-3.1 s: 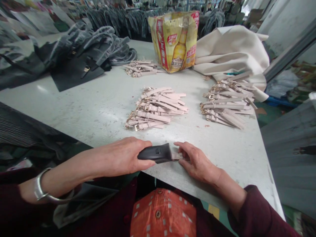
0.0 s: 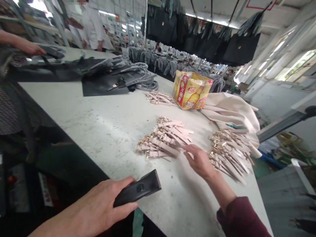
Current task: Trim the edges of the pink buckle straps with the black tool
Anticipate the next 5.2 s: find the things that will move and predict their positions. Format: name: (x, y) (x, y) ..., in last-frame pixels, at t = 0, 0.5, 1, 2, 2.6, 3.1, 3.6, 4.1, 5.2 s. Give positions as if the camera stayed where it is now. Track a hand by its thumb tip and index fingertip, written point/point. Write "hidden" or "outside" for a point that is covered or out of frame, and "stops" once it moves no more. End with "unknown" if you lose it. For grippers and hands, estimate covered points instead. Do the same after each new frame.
black electric trimmer: (139, 188) (134, 191) (141, 188) (154, 182) (159, 180) (162, 180) (163, 181) (159, 172) (164, 191)
pink buckle strap: hidden (167, 146) (181, 189) (173, 187) (178, 188) (176, 186) (178, 187) (173, 190) (180, 198)
left hand: (134, 199)/(132, 197) (128, 204)/(128, 202) unknown
right hand: (188, 152)/(183, 148) (171, 152)/(170, 149) (187, 197)/(180, 189) (174, 187)/(177, 195) (180, 195)/(177, 188) (178, 191)/(175, 188) (180, 192)/(175, 189) (181, 193)/(176, 195) (182, 205)/(183, 195)

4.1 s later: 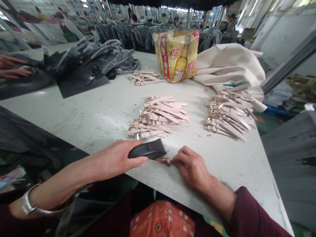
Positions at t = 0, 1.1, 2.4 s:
black electric trimmer: (148, 150) (157, 165) (155, 164)
pink buckle strap: (170, 161) (178, 167) (177, 166)
left hand: (147, 158)/(143, 159) (154, 172)/(147, 174) (153, 171)/(145, 174)
right hand: (178, 162)/(173, 165) (181, 171)/(179, 163) (179, 171)/(178, 169)

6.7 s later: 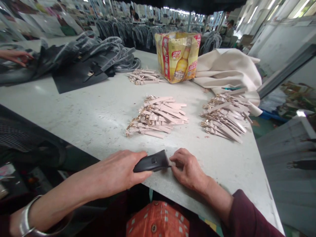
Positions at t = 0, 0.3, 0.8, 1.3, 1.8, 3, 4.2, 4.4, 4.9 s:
black electric trimmer: (153, 162) (153, 162) (163, 161) (154, 160) (165, 154) (144, 162) (163, 160) (152, 160) (155, 149)
pink buckle strap: (172, 163) (175, 164) (183, 166) (178, 164) (183, 164) (173, 163) (179, 162) (175, 163) (175, 165)
left hand: (148, 173)/(141, 176) (149, 171)/(143, 174) (160, 168)/(154, 170) (155, 165)/(146, 169) (165, 159)/(156, 162) (144, 170)/(135, 173) (159, 166)/(153, 168) (151, 168)/(146, 168) (154, 158)/(147, 159)
right hand: (175, 168)/(169, 165) (178, 170)/(174, 165) (181, 169)/(177, 160) (181, 169)/(178, 164) (181, 168)/(177, 164) (178, 168)/(175, 171) (177, 156)/(176, 161) (180, 161)/(177, 162) (182, 167)/(177, 162)

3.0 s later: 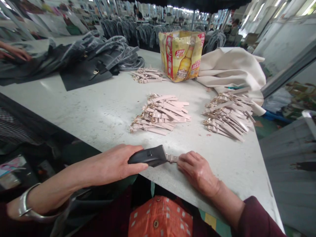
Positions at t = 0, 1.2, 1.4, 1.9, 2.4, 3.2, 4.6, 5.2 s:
black electric trimmer: (148, 156) (166, 155) (156, 155) (158, 145) (164, 155) (166, 156) (132, 160) (122, 164)
pink buckle strap: (175, 159) (181, 158) (177, 159) (177, 161) (182, 160) (184, 160) (221, 119) hidden
left hand: (148, 164)/(140, 167) (162, 161)/(156, 162) (155, 162)/(149, 163) (157, 153)/(150, 154) (161, 163)/(153, 162) (164, 163)/(157, 160) (128, 168)/(129, 167) (118, 175)/(121, 174)
right hand: (180, 164)/(177, 166) (180, 152)/(179, 157) (183, 157)/(180, 158) (185, 163)/(179, 158) (183, 163)/(179, 157) (186, 165)/(175, 142) (219, 121)/(214, 116) (165, 124)/(161, 120)

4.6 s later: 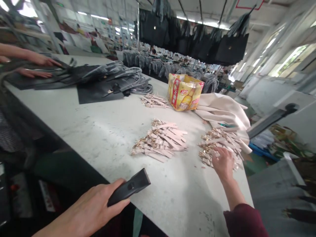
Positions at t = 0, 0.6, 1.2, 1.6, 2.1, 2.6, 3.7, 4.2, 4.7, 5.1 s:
black electric trimmer: (130, 187) (120, 191) (138, 192) (153, 186) (157, 185) (144, 180) (152, 176) (139, 180) (144, 191) (144, 190)
pink buckle strap: hidden (162, 151) (162, 189) (169, 190) (171, 191) (163, 191) (164, 189) (162, 190) stops
left hand: (126, 196)/(125, 194) (115, 202)/(117, 202) (132, 204)/(127, 207) (150, 196)/(145, 197) (153, 195)/(147, 194) (141, 188)/(134, 190) (149, 185)/(143, 187) (136, 190)/(128, 193) (140, 201)/(133, 204) (139, 199)/(134, 203)
right hand: (213, 154)/(209, 148) (165, 151)/(163, 147) (164, 194)/(157, 189) (167, 198)/(162, 177) (169, 196)/(166, 179) (168, 195)/(164, 181) (168, 193)/(163, 178) (172, 195)/(166, 198) (164, 194)/(160, 196) (162, 191)/(163, 199)

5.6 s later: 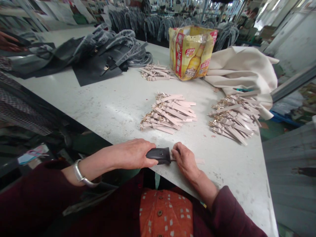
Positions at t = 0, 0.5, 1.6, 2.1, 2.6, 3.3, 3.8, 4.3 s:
black electric trimmer: (158, 156) (155, 155) (168, 157) (172, 155) (173, 155) (160, 149) (149, 152) (138, 156)
pink buckle strap: (175, 157) (177, 158) (181, 158) (182, 157) (183, 157) (179, 156) (190, 146) (222, 118)
left hand: (155, 162)/(151, 163) (153, 160)/(149, 161) (167, 164)/(161, 163) (169, 160)/(164, 159) (170, 162)/(165, 160) (158, 154)/(152, 155) unknown
right hand: (173, 150)/(174, 155) (181, 161)/(177, 158) (182, 160)/(175, 148) (185, 157)/(177, 144) (185, 158)/(178, 143) (185, 159)/(176, 146) (190, 147)/(189, 145) (200, 117)/(202, 111)

